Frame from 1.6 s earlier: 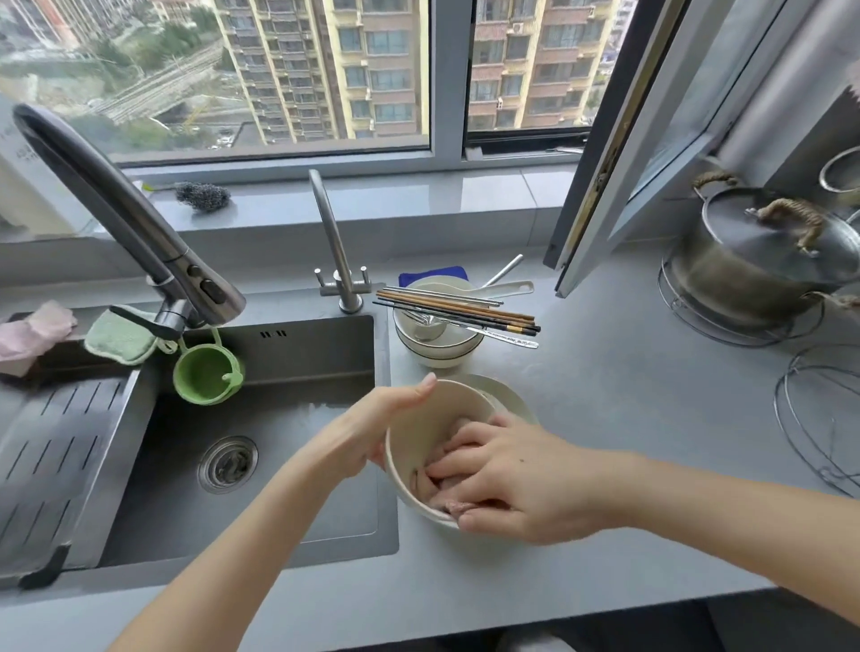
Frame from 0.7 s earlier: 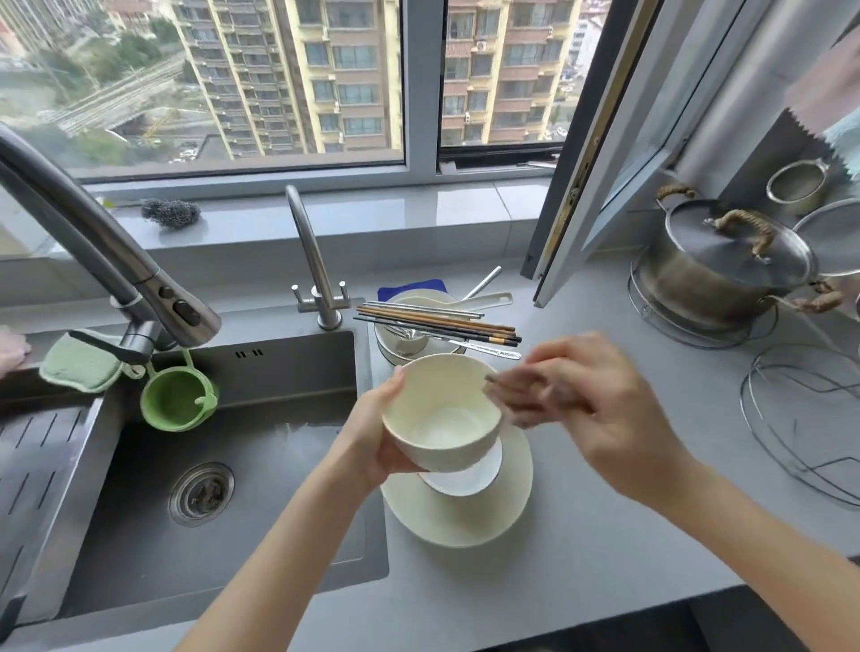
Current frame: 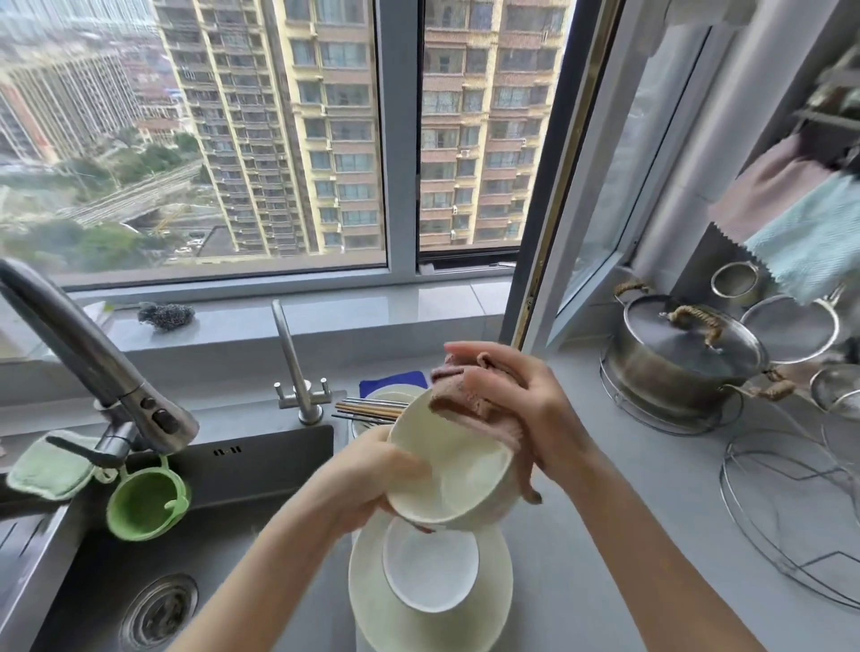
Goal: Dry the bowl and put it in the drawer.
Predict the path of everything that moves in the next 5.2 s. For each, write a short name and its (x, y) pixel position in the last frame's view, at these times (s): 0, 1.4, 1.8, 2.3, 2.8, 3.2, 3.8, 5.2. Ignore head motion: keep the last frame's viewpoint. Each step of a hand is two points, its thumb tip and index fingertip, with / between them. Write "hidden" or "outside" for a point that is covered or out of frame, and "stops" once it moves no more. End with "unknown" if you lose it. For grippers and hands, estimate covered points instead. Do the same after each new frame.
cream bowl: (453, 461) (443, 449) (435, 424) (382, 500) (372, 573) outside outside hidden
dusty pink dish cloth: (481, 407) (483, 388) (500, 424) (465, 453) (489, 530) outside outside hidden
left hand: (428, 479)/(449, 458) (426, 385)/(430, 390) (419, 415)/(413, 397) (370, 412)/(404, 441) (424, 449)/(458, 490) (529, 555)/(528, 601) outside unknown
right hand: (461, 378)/(444, 345) (472, 423)/(439, 367) (465, 448)/(465, 397) (434, 434)/(433, 429) (362, 609)/(392, 498) outside outside unknown

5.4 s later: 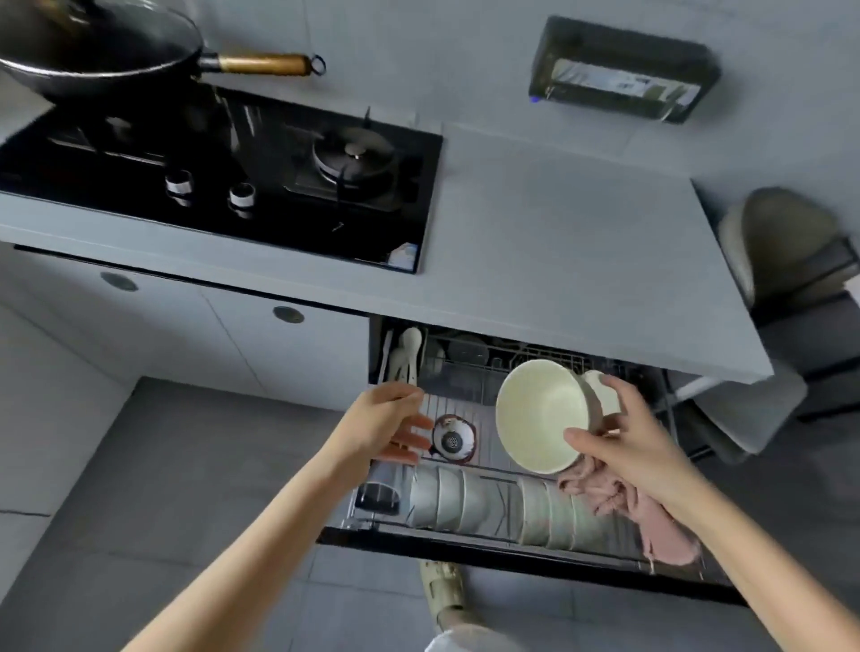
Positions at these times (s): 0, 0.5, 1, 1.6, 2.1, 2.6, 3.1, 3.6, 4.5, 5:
cream bowl: (547, 415) (641, 487) (608, 507) (623, 498) hidden hidden hidden hidden hidden hidden
dusty pink dish cloth: (625, 508) (720, 528) (657, 561) (597, 473) (56, 531) outside hidden hidden hidden hidden
left hand: (419, 396)/(427, 391) (503, 410)/(508, 413) (493, 429)/(497, 436) (449, 431)/(451, 435) outside/(95, 475) unknown
right hand: (558, 436)/(590, 375) (631, 495)/(653, 471) (594, 529)/(616, 505) (549, 434)/(566, 410) (24, 523)/(50, 456) unknown

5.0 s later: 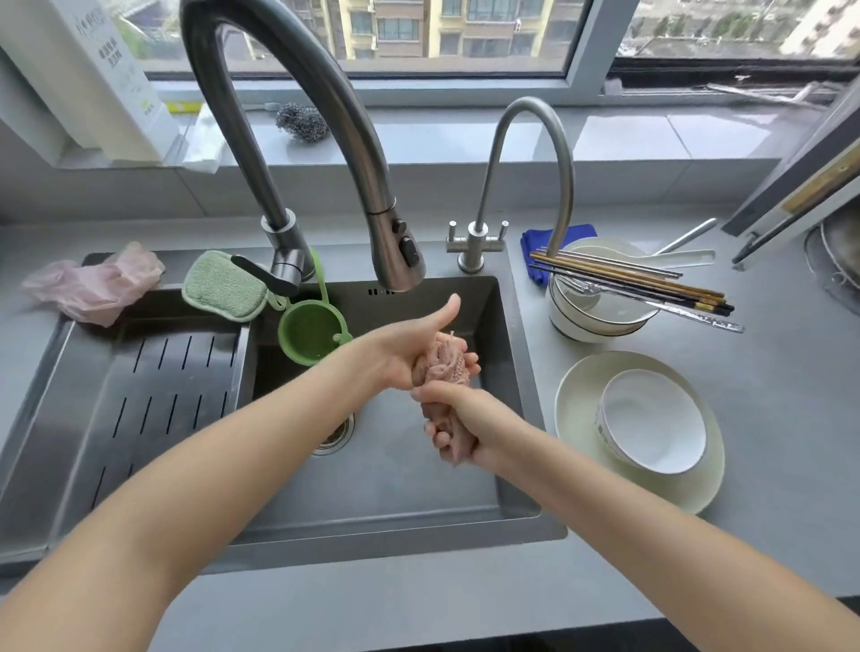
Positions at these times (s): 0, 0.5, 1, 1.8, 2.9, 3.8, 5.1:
dusty pink dish cloth: (446, 383) (474, 379) (478, 409) (549, 407) outside (587, 364) (519, 390)
white bowl with floral pattern: (650, 421) (650, 421) (650, 421) (650, 421) (623, 409) (458, 408) (494, 426)
left hand: (463, 303)/(463, 350) (497, 299)/(476, 346) (492, 381)/(491, 392) (527, 342)/(522, 354) (601, 411)/(587, 366) (428, 360)/(430, 375) (498, 337)/(515, 356)

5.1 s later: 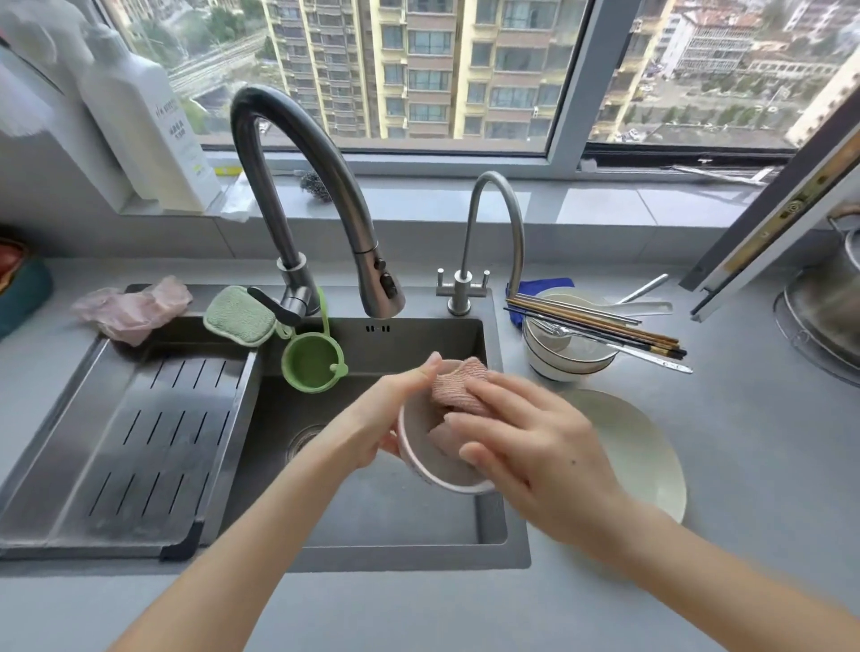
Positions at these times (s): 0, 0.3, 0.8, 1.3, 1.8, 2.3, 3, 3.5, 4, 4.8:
dusty pink dish cloth: (460, 394) (465, 436) (500, 449) (503, 419) (499, 444) (506, 471) outside outside hidden hidden
white bowl with floral pattern: (447, 433) (472, 421) (485, 425) (514, 394) (500, 425) (508, 450) outside outside hidden hidden
left hand: (452, 354)/(474, 377) (467, 357)/(476, 396) (494, 365)/(487, 399) (489, 341)/(497, 372) (508, 378)/(520, 388) (514, 412)/(536, 422) (729, 632)/(738, 638) outside unknown
right hand: (463, 425)/(449, 404) (436, 493)/(410, 414) (469, 490)/(428, 446) (469, 435)/(449, 410) (504, 457)/(473, 449) (527, 507)/(481, 479) outside outside unknown

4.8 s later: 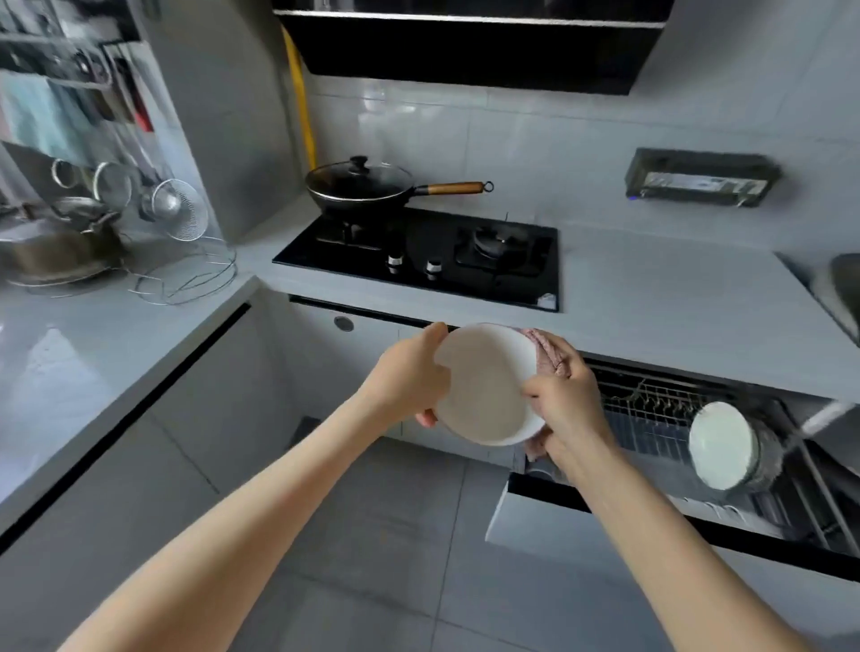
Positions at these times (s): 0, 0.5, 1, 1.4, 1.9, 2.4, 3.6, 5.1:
dusty pink dish cloth: (547, 376) (675, 360) (703, 367) (697, 362) (723, 362) (713, 411) (679, 515) (533, 367)
white bowl with floral pattern: (486, 384) (663, 388) (666, 354) (656, 350) (660, 350) (662, 400) (641, 499) (660, 418)
left hand: (431, 364)/(452, 333) (595, 396)/(609, 358) (630, 357)/(660, 337) (637, 363)/(628, 334) (654, 363)/(657, 364) (649, 408)/(635, 405) (566, 428)/(567, 427) (482, 415)/(484, 412)
right hand: (528, 385)/(531, 331) (665, 387)/(665, 340) (683, 366)/(668, 337) (671, 359)/(673, 340) (707, 334)/(693, 353) (690, 387)/(686, 382) (634, 489)/(644, 482) (529, 341)/(511, 353)

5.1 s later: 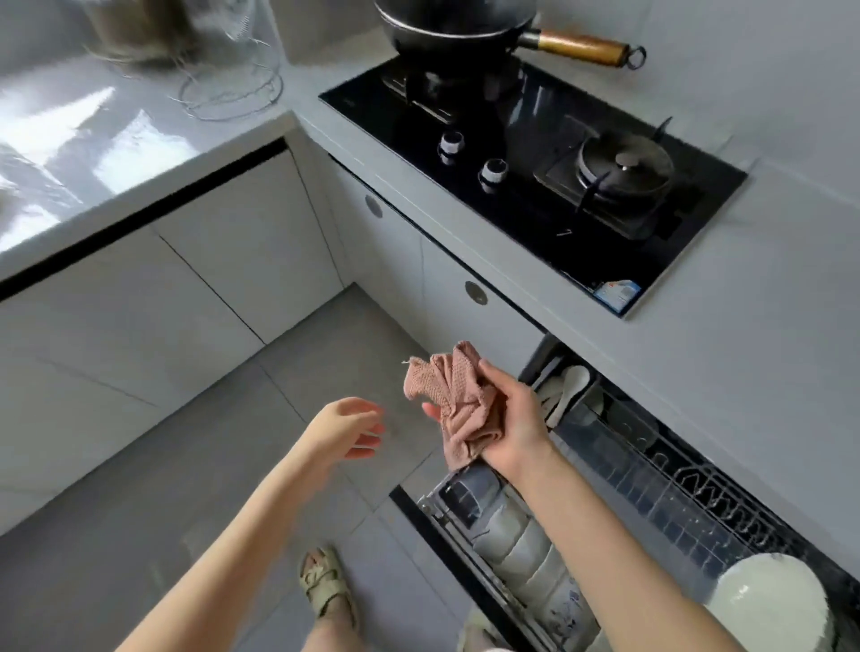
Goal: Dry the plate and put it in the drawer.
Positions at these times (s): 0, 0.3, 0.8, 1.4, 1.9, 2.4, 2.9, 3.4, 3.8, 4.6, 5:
dusty pink dish cloth: (457, 401) (156, 320) outside outside outside outside outside outside outside outside outside
left hand: (376, 415)/(385, 411) (109, 388)/(124, 384) outside outside outside outside outside outside outside outside outside
right hand: (474, 362)/(446, 363) (151, 287)/(134, 283) outside outside outside outside outside outside outside outside outside

